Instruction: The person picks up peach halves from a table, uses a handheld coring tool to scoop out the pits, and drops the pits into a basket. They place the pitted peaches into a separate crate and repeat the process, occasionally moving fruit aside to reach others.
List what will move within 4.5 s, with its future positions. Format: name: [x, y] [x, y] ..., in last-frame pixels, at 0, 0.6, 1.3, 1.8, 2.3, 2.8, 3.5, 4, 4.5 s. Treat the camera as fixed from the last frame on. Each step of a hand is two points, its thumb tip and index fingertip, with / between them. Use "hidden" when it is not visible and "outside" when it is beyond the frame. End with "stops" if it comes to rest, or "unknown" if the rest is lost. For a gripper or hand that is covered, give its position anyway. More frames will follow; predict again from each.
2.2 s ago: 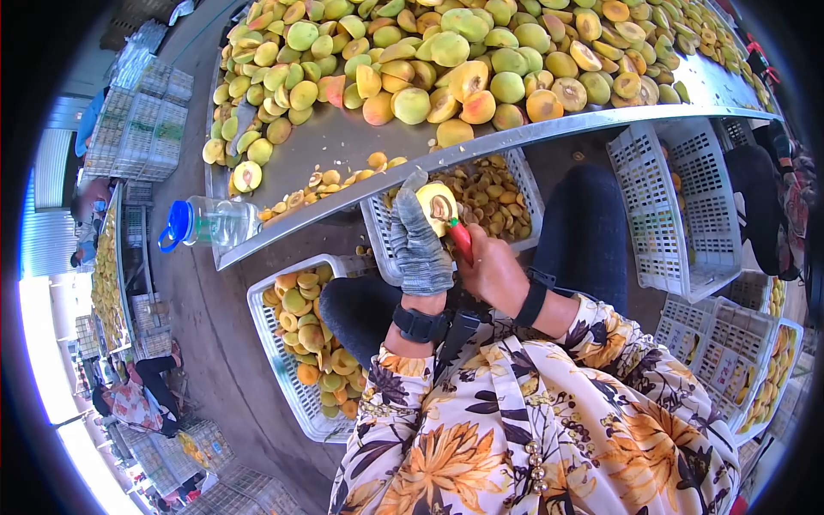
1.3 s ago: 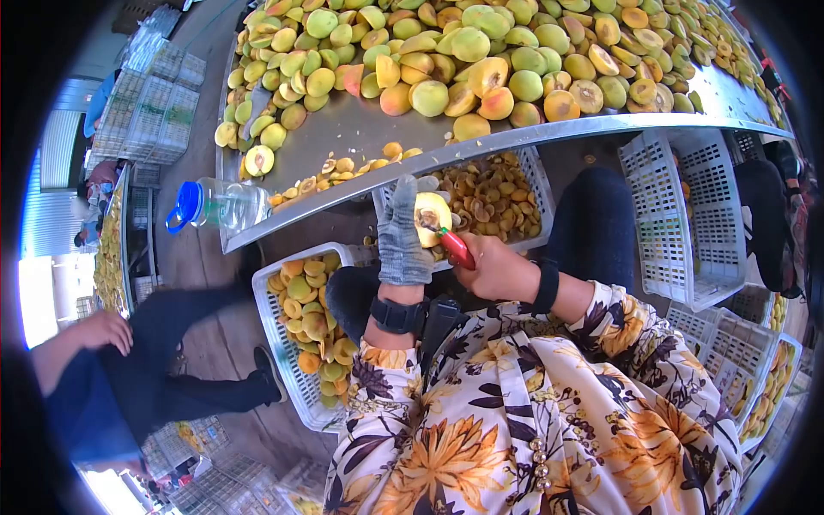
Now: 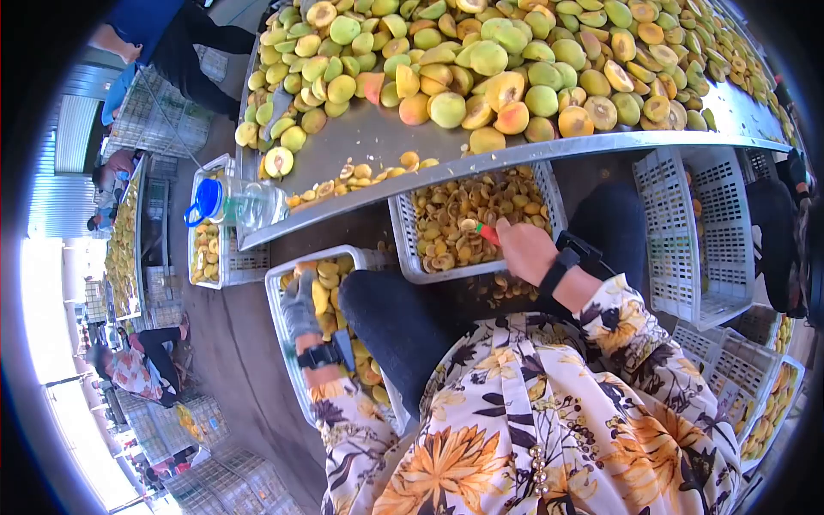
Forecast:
red-handled coring tool: [488, 233] [552, 235] [488, 228] [482, 236] [486, 248] [480, 243] [468, 248] [482, 218] [484, 194]
yellow-green peach half: [447, 109] [453, 150] [460, 198] [460, 208] [463, 222] [454, 217] [450, 215] [430, 216] [448, 204]
left hand: [313, 274]/[306, 269] [454, 122]/[465, 90] [429, 176]/[448, 166] [433, 178]/[457, 182] [453, 171]/[476, 185] [425, 180]/[452, 181] [436, 178]/[452, 187] [396, 184]/[431, 178] [400, 181]/[452, 174]
right hand: [499, 245]/[503, 235] [544, 255]/[551, 240] [490, 247]/[496, 230] [486, 254]/[490, 238] [494, 266]/[495, 248] [485, 261]/[486, 249] [473, 283]/[473, 277] [472, 236]/[480, 220] [450, 213]/[451, 214]

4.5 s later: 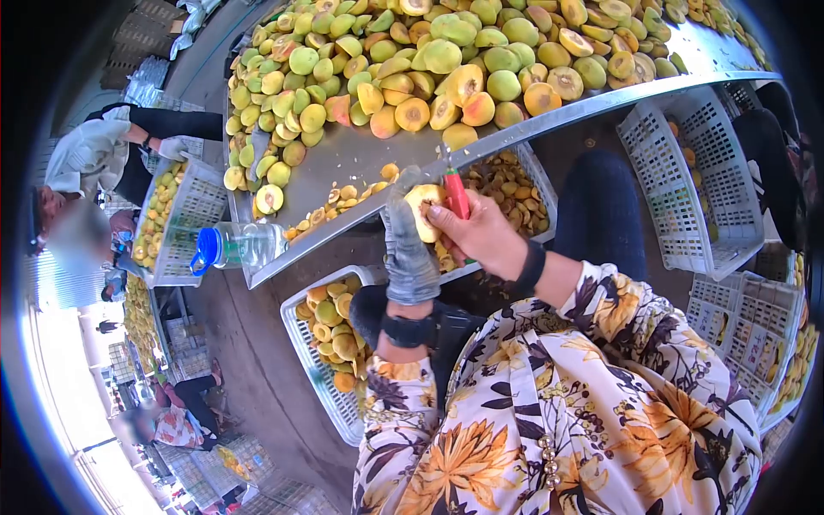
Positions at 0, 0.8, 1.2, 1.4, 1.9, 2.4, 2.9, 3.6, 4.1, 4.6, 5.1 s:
red-handled coring tool: [456, 192] [460, 242] [451, 243] [449, 250] [453, 269] [451, 256] [447, 268] [465, 227] [427, 294] [477, 252] [482, 268]
yellow-green peach half: [425, 209] [438, 216] [420, 228] [418, 238] [427, 253] [412, 242] [425, 236] [393, 252] [388, 265] hidden hidden
left hand: [370, 198]/[423, 180] [404, 195]/[427, 189] [387, 198]/[415, 193] [385, 211]/[413, 205] [421, 215]/[431, 214] [372, 213]/[414, 207] [413, 213]/[419, 208] [342, 238]/[377, 220] [352, 246]/[374, 236] [348, 349]/[342, 346] [340, 216]/[327, 201]
right hand: [426, 218]/[429, 218] [471, 261]/[472, 247] [466, 261]/[464, 248] [467, 268]/[464, 256] [469, 286]/[466, 275] [459, 289]/[455, 285] [453, 304]/[451, 299] [463, 245]/[464, 234] [432, 320]/[433, 309] [479, 277]/[474, 241] [485, 282]/[478, 263]

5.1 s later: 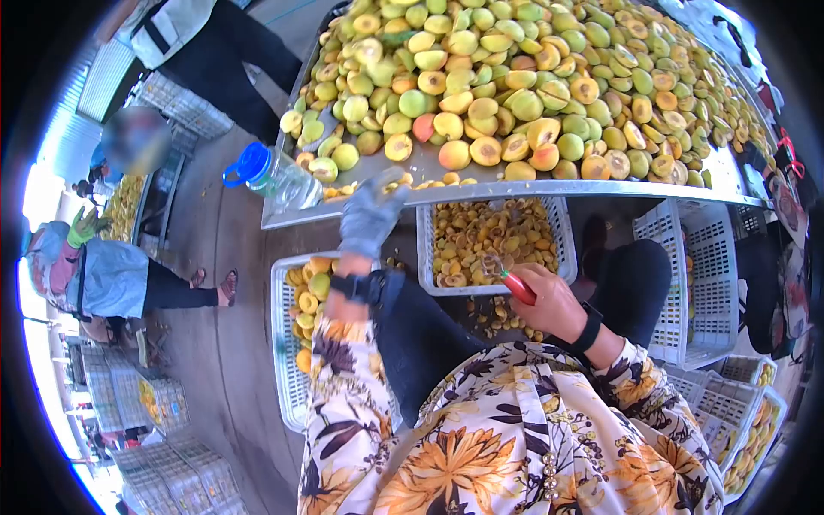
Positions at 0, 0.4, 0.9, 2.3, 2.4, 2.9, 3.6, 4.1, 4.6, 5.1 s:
red-handled coring tool: [518, 286] [556, 285] [532, 271] [609, 227] [578, 246] [513, 279] [517, 247] [505, 248] [504, 275] [504, 287]
orange peach half: [453, 154] [452, 170] [448, 204] [477, 302] [473, 297] [486, 304] [463, 270] [483, 278] [480, 256] [489, 263]
left hand: [405, 193]/[395, 176] [467, 161]/[454, 146] [456, 207]/[454, 186] [440, 279]/[486, 276] [433, 271]/[482, 266] [468, 257]/[492, 252] [412, 232]/[468, 230] [475, 253]/[484, 245] [460, 238]/[463, 223] [480, 245]/[477, 231]
right hand: [516, 300]/[516, 281] [553, 302]/[553, 285] [527, 293]/[532, 275] [584, 238]/[585, 232] [560, 261]/[560, 246] [496, 305]/[499, 284] [501, 260]/[494, 259] [493, 280]/[500, 251] [499, 292]/[510, 277] [507, 305]/[512, 291]

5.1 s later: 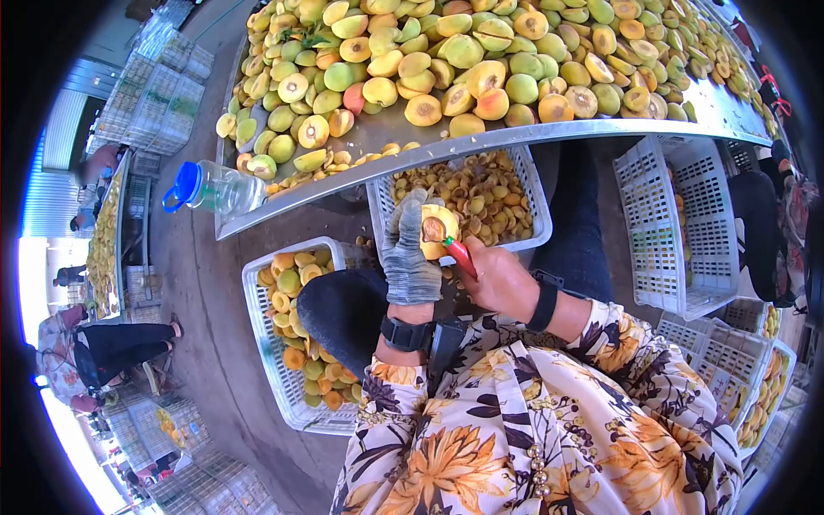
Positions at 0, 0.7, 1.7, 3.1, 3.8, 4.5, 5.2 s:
red-handled coring tool: [460, 255] [470, 256] [489, 229] [441, 192] [454, 234] [440, 250] [442, 263]
orange peach half: [438, 230] [448, 229] [295, 309] hidden hidden hidden hidden
yellow peach half: [310, 160] [310, 160] [310, 160] [406, 227] [428, 211] [417, 225] [417, 239]
left hand: [419, 213]/[418, 198] [434, 208]/[440, 200] [274, 281]/[277, 273] [375, 200]/[399, 197] [406, 196]/[410, 179] [398, 201]/[414, 200] [404, 227]/[410, 214]
right hand: [467, 274]/[470, 257] [474, 280]/[471, 268] [501, 239]/[500, 229] [425, 219]/[431, 185] [453, 256]/[462, 235] [438, 272]/[441, 253] [443, 292]/[445, 265]

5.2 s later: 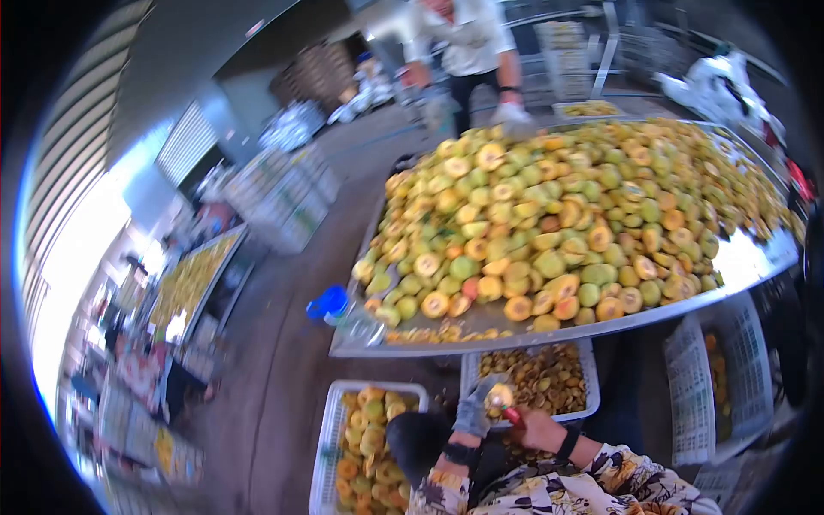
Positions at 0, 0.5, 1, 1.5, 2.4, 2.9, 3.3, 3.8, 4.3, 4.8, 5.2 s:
red-handled coring tool: [512, 416] [511, 420] [515, 421] [515, 417] [509, 412] [501, 422] [505, 422] [510, 405] [547, 394] [557, 399] [528, 351]
yellow peach half: [498, 398] [495, 401] [500, 402] [505, 396] [491, 395] [484, 401] [492, 402] [493, 380] hidden hidden hidden
yellow-orange peach half: [435, 304] [435, 304] [435, 304] [435, 304] [435, 304] [435, 304] [435, 304] [435, 304] [435, 304] [438, 299] [478, 323]
left hand: [495, 385]/[500, 378] [489, 382]/[498, 380] [490, 384]/[501, 382] [495, 370]/[504, 373] [490, 372]/[491, 369] [484, 382]/[491, 380] [494, 382]/[501, 381] [473, 357]/[485, 359] [377, 422]/[366, 411] [448, 309]/[433, 287] [473, 321]/[471, 310]
right hand: [509, 435]/[514, 418] [507, 435]/[513, 423] [512, 433]/[515, 422] [512, 432]/[516, 424] [507, 434]/[502, 429] [497, 443]/[493, 439] [501, 445]/[498, 442] [508, 425]/[500, 419] [547, 406]/[552, 399] [545, 412]/[553, 390] [512, 371]/[527, 340]

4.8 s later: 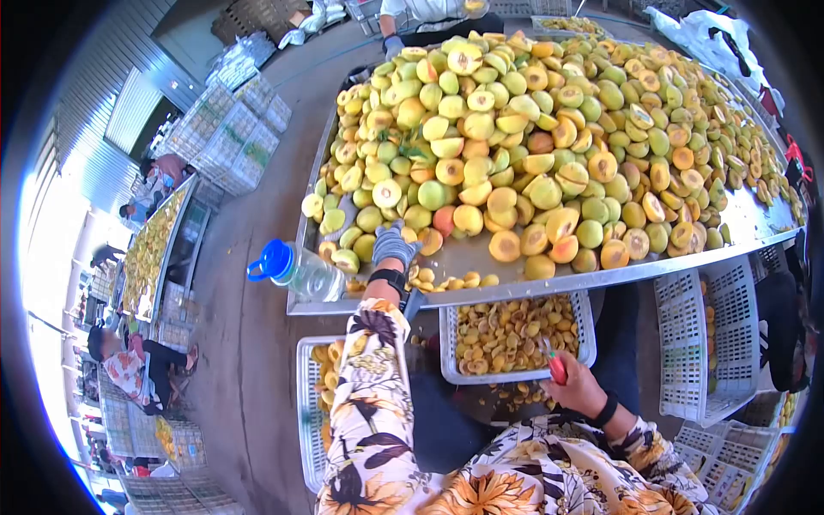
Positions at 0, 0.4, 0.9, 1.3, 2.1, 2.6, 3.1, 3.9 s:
red-handled coring tool: [556, 367] [526, 317] [526, 331] [526, 363] [514, 381] [509, 385] [504, 381] [513, 375]
yellow-orange peach half: [404, 237] [458, 283] [489, 343] [506, 342] [503, 354] [500, 357] [496, 346] [494, 343]
left hand: [418, 248]/[397, 221] [453, 282]/[449, 263] [460, 324]/[484, 317] [489, 329]/[489, 317] [490, 333]/[495, 325] [491, 336]/[498, 328] [497, 327]/[495, 318] [479, 317]/[502, 323]
right hand: [543, 383]/[551, 355] [507, 345]/[524, 302] [510, 350]/[519, 327] [516, 381]/[528, 366] [513, 399]/[512, 391] [507, 414]/[501, 408] [501, 411]/[492, 407] [517, 398]/[505, 390]

